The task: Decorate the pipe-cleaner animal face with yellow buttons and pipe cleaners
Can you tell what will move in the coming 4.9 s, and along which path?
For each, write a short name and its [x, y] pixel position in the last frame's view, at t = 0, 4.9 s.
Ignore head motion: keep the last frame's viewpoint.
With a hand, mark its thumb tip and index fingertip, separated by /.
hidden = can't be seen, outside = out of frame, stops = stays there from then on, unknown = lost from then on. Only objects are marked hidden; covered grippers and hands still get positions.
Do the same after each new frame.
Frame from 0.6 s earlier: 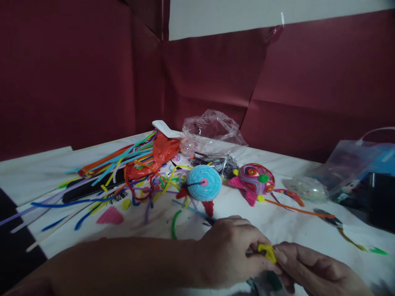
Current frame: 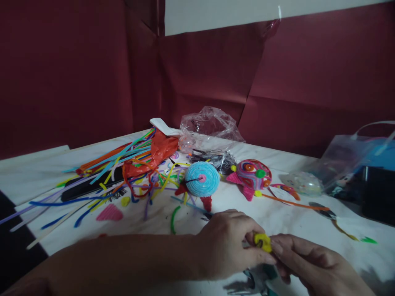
pipe-cleaner animal head with blue body: [201, 181] [213, 168]
left hand: [278, 264]/[267, 244] [193, 150]/[213, 161]

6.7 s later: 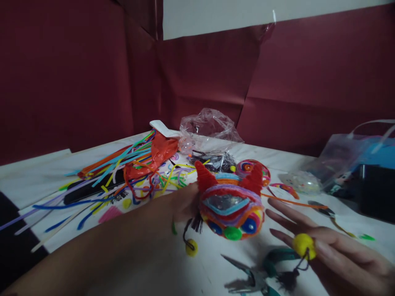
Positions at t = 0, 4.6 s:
pipe-cleaner animal head with blue body: [231, 206] [251, 222]
yellow button with black tassel: [304, 246] [307, 227]
left hand: [223, 185]/[235, 193] [241, 253]/[242, 201]
right hand: [304, 242]/[292, 242] [311, 238]/[310, 226]

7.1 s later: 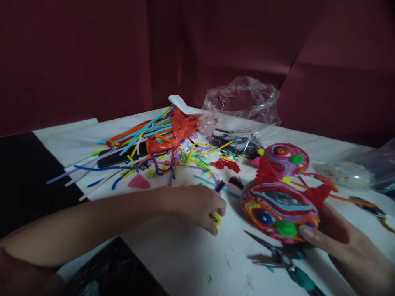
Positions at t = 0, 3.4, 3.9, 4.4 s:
pipe-cleaner animal head with blue body: [281, 210] hidden hidden [300, 208]

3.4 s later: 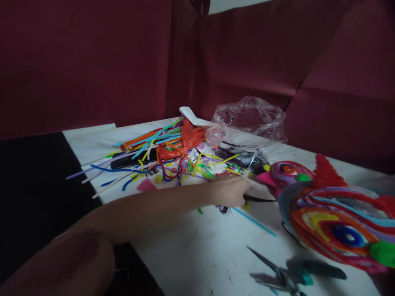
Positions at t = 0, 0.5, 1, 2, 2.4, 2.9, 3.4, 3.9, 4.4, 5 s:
pipe-cleaner animal head with blue body: hidden hidden [323, 225] [302, 230] [309, 227] [309, 226] [327, 222] [324, 226] [302, 222] [293, 221]
yellow button with dark purple tassel: hidden hidden hidden [268, 187] [274, 192] [275, 191] [269, 168] [281, 184] [273, 187] [270, 188]

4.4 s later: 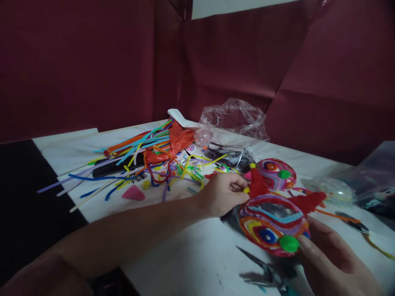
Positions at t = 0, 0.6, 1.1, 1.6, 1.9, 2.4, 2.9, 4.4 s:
pipe-cleaner animal head with blue body: [273, 221] [266, 221] [268, 222] [268, 222] [271, 223] [278, 227] [276, 226] [283, 228]
yellow button with dark purple tassel: [246, 191] [245, 191] [248, 194] [248, 194] [252, 196] [267, 198] [264, 198] [263, 199]
left hand: [250, 198]/[249, 192] [251, 200]/[248, 196] [253, 201]/[252, 197] [254, 202]/[253, 200] [255, 201]/[258, 201] [269, 202]/[272, 205] [262, 199]/[267, 202] [287, 239]/[267, 200]
right hand: [298, 235]/[299, 219] [288, 233]/[286, 221] [291, 231]/[286, 223] [294, 237]/[288, 228] [299, 244]/[290, 232] [304, 254]/[289, 239] [290, 250]/[291, 242] outside/[300, 265]

